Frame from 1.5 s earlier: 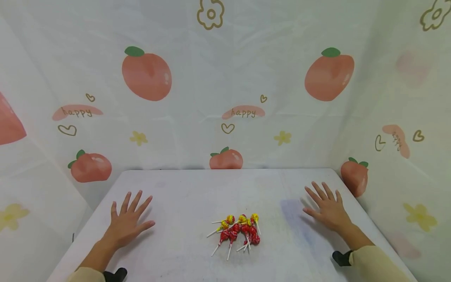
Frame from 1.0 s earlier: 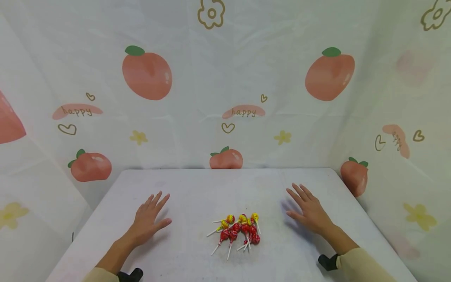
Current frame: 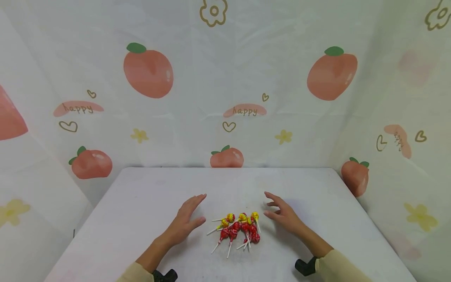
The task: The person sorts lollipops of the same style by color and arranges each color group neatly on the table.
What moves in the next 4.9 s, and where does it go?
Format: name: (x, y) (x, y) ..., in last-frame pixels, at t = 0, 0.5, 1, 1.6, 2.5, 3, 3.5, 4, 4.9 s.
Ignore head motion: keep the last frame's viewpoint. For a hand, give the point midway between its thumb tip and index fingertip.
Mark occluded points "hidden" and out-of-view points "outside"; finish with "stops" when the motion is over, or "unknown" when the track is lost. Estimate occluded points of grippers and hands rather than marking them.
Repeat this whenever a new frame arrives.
yellow lollipop: (230, 218) (230, 218) (230, 218) (230, 218) (230, 216) (226, 204) (222, 193) (219, 186) (216, 190)
left hand: (203, 208) (216, 209) (226, 211) (232, 218) (234, 218) (228, 205) (224, 194) (220, 186) (215, 191)
right hand: (263, 205) (256, 205) (251, 212) (251, 217) stops

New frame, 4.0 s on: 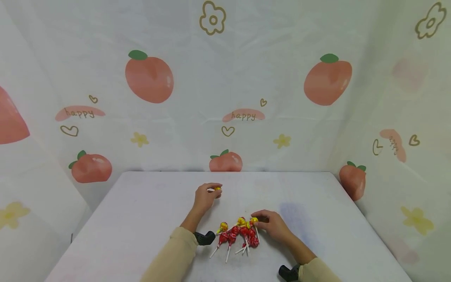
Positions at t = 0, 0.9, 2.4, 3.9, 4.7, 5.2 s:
yellow lollipop: (254, 221) (254, 221) (254, 221) (253, 205) (237, 189) (229, 189)
right hand: (251, 222) (251, 222) (250, 222) (250, 206) (233, 189) (226, 190)

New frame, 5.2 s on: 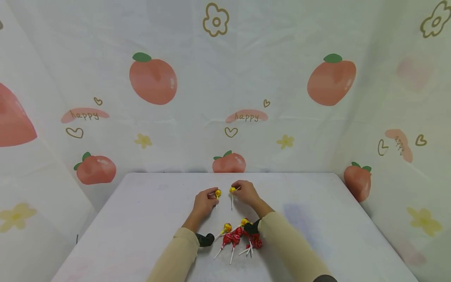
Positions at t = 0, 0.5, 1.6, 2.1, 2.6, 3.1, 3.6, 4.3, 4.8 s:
yellow lollipop: (233, 190) (226, 193) stops
right hand: (230, 191) (223, 194) stops

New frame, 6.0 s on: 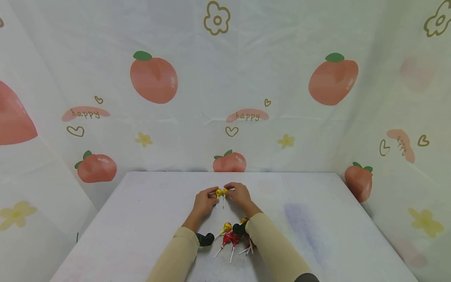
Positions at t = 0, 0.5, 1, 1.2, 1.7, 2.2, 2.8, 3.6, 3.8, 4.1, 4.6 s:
yellow lollipop: (245, 220) (245, 220) (245, 220) (245, 220) (245, 220) (245, 221) (245, 220) (246, 204) (246, 197) (245, 191) (239, 189)
right hand: (222, 191) (224, 186) (227, 189) (230, 196) (237, 214) (240, 222) (242, 223) (243, 206) (242, 200) (240, 193) (236, 190)

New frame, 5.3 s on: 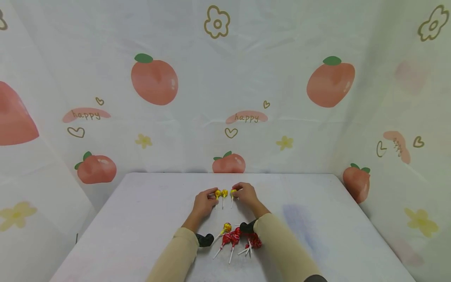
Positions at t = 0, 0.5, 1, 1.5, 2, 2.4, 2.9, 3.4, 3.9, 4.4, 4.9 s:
right hand: (231, 192) (229, 193) (228, 194) (229, 192) (232, 190) (237, 192) (244, 210) (247, 222) (248, 228) stops

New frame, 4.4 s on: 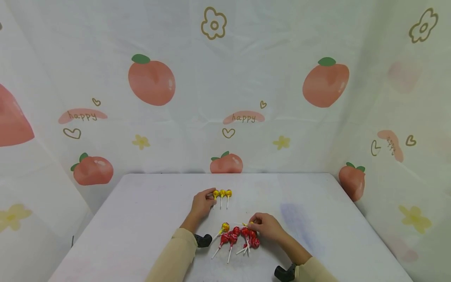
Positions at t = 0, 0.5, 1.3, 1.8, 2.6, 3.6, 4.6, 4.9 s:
yellow lollipop: (250, 224) (249, 221) (252, 214) (248, 202) (241, 195) (235, 193) stops
right hand: (246, 227) (247, 225) (248, 217) (244, 203) (237, 196) (232, 193) stops

